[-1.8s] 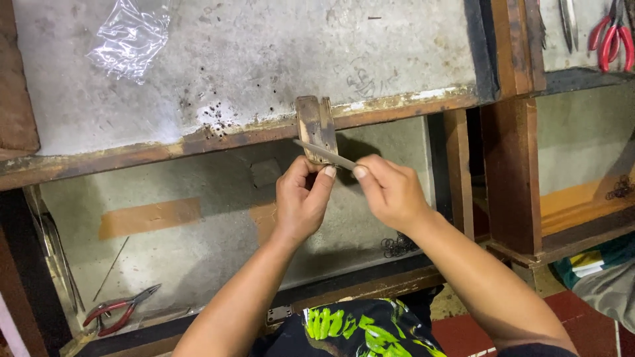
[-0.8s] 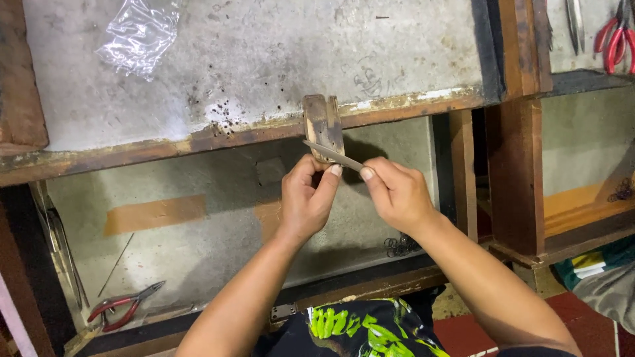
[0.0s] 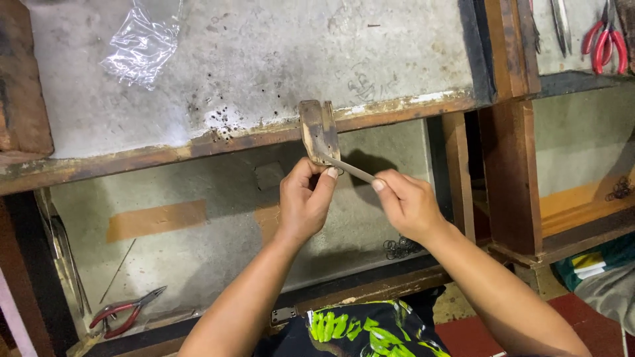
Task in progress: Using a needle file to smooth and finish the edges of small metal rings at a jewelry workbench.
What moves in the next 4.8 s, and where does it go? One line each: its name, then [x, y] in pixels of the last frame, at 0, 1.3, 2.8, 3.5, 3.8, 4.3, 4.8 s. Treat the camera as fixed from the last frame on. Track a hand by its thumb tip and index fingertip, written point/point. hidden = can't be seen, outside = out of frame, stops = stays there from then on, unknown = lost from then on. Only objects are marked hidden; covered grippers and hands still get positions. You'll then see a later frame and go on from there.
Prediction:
metal needle file: [353, 171] [364, 176] [328, 156] [325, 158] [357, 168] [362, 171] [380, 166]
small metal ring: [338, 171] [339, 170] [339, 170] [339, 170] [340, 171] [340, 170] [345, 182]
left hand: [330, 170]/[330, 177] [330, 170]/[330, 177] [331, 171]/[329, 178] [331, 171]/[329, 178] [333, 169]/[332, 178] [333, 169]/[331, 176] [339, 180]/[344, 186]
right hand: [379, 182]/[372, 189] [389, 189]/[383, 195] [359, 164]/[352, 176] [356, 168]/[350, 176] [383, 180]/[376, 188] [385, 181]/[378, 188] [388, 188]/[381, 186]

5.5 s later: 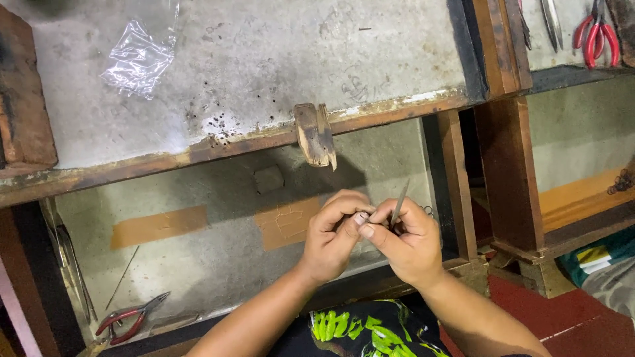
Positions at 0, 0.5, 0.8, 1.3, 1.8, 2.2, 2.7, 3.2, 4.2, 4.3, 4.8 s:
metal needle file: [399, 205] [393, 202] [395, 202] [389, 200] [414, 192] [409, 192] [393, 191] [357, 151] [369, 194] [367, 191] [363, 188]
small metal ring: [365, 217] [359, 213] [359, 213] [356, 207] [373, 221] [372, 220] [363, 208] [339, 177] [338, 173] [335, 170] [333, 168]
left hand: [363, 211]/[374, 209] [358, 210]/[365, 214] [359, 212]/[367, 213] [355, 204]/[364, 200] [368, 225]/[371, 218] [366, 224]/[370, 220] [358, 211]/[355, 199] [338, 179]/[344, 185] [337, 176]/[344, 184] [335, 174]/[343, 182] [332, 174]/[343, 181]
right hand: [361, 224]/[371, 216] [355, 220]/[366, 211] [360, 221]/[372, 210] [368, 210]/[368, 208] [382, 214]/[378, 210] [378, 214]/[373, 211] [371, 208]/[369, 208] [375, 189]/[368, 173] [384, 216]/[381, 202] stops

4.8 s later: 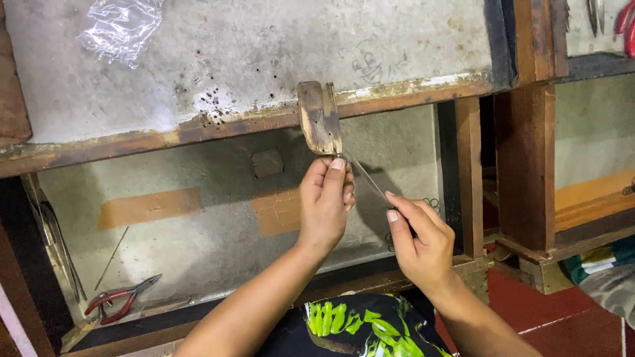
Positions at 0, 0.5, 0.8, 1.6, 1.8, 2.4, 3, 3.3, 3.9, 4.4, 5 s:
metal needle file: [370, 179] [372, 180] [366, 175] [364, 163] [359, 164] [367, 162] [362, 168] [368, 168] [344, 152] [325, 137] [336, 142]
left hand: [337, 163]/[349, 171] [339, 164]/[348, 173] [340, 163]/[349, 171] [338, 161]/[345, 170] [339, 160]/[345, 170] [341, 160]/[339, 166] stops
right hand: [392, 210]/[385, 197] [393, 206]/[391, 192] [385, 199]/[382, 184] [386, 191]/[383, 176] [381, 192]/[378, 176] [391, 193]/[387, 175] [389, 193]/[381, 179] [394, 190]/[386, 178] [372, 174]/[365, 163] [359, 162]/[353, 149] [369, 170]/[362, 157]

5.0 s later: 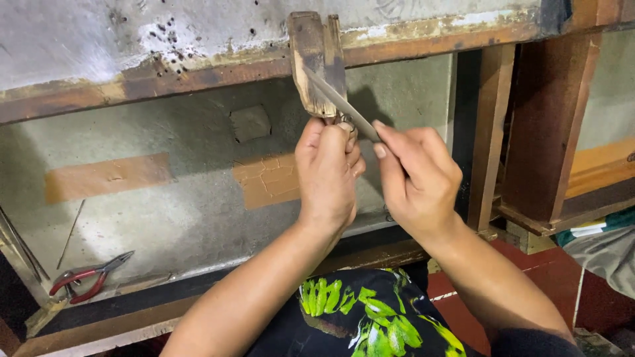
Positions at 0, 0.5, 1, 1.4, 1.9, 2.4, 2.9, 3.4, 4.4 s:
metal needle file: [343, 105] [344, 108] [335, 100] [336, 102] [322, 88] [337, 93] [347, 109] [336, 100] [358, 111]
right hand: [383, 142]/[375, 126] [380, 144]/[373, 128] [373, 135]/[367, 117] [374, 138]/[370, 121] [367, 125]/[363, 109] [377, 132]/[371, 115] [382, 145]/[378, 128] [375, 138]/[369, 122] [392, 146]/[387, 129]

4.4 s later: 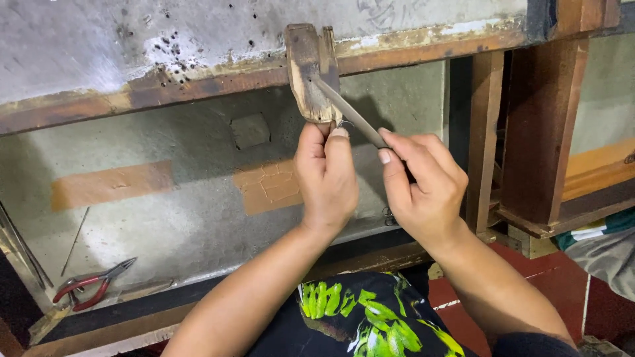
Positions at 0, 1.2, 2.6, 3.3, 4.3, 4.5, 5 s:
metal needle file: [352, 115] [378, 133] [360, 113] [358, 129] [357, 129] [341, 114] [321, 105]
right hand: [386, 148]/[381, 132] [410, 158]/[401, 148] [399, 157]/[390, 122] [404, 160]/[387, 146] [404, 156]/[385, 141] [389, 143]/[371, 128] [376, 134]/[354, 119]

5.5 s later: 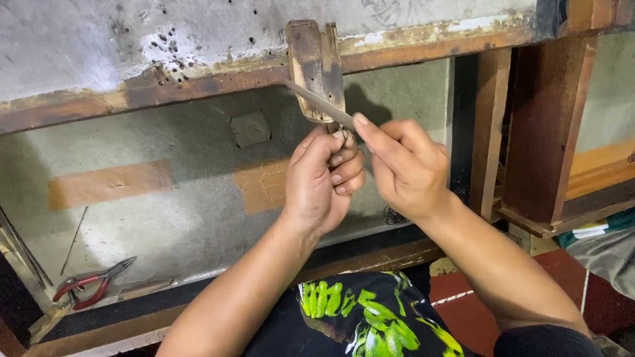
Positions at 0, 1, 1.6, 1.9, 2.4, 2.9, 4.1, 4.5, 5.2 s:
metal needle file: [323, 105] [325, 105] [333, 101] [366, 90] [373, 108] [398, 124] [430, 175] [423, 151] [382, 110]
small metal ring: [341, 133] [340, 132] [339, 131] [352, 144] [360, 152] [367, 152] [399, 198] [398, 195] [365, 148]
left hand: [345, 139]/[342, 144] [344, 139]/[338, 144] [342, 139]/[337, 145] [352, 149]/[351, 156] [348, 153]/[356, 156] [355, 156]/[368, 150] [397, 206]/[403, 190] [396, 207]/[400, 188] [357, 153]/[362, 158]
right hand: [382, 137]/[360, 120] [382, 132]/[361, 120] [377, 132]/[363, 113] [369, 139]/[361, 121] [368, 144]/[366, 144] [373, 149]/[373, 148] [401, 188]/[398, 186] [399, 184]/[390, 182] [400, 155]/[381, 141]

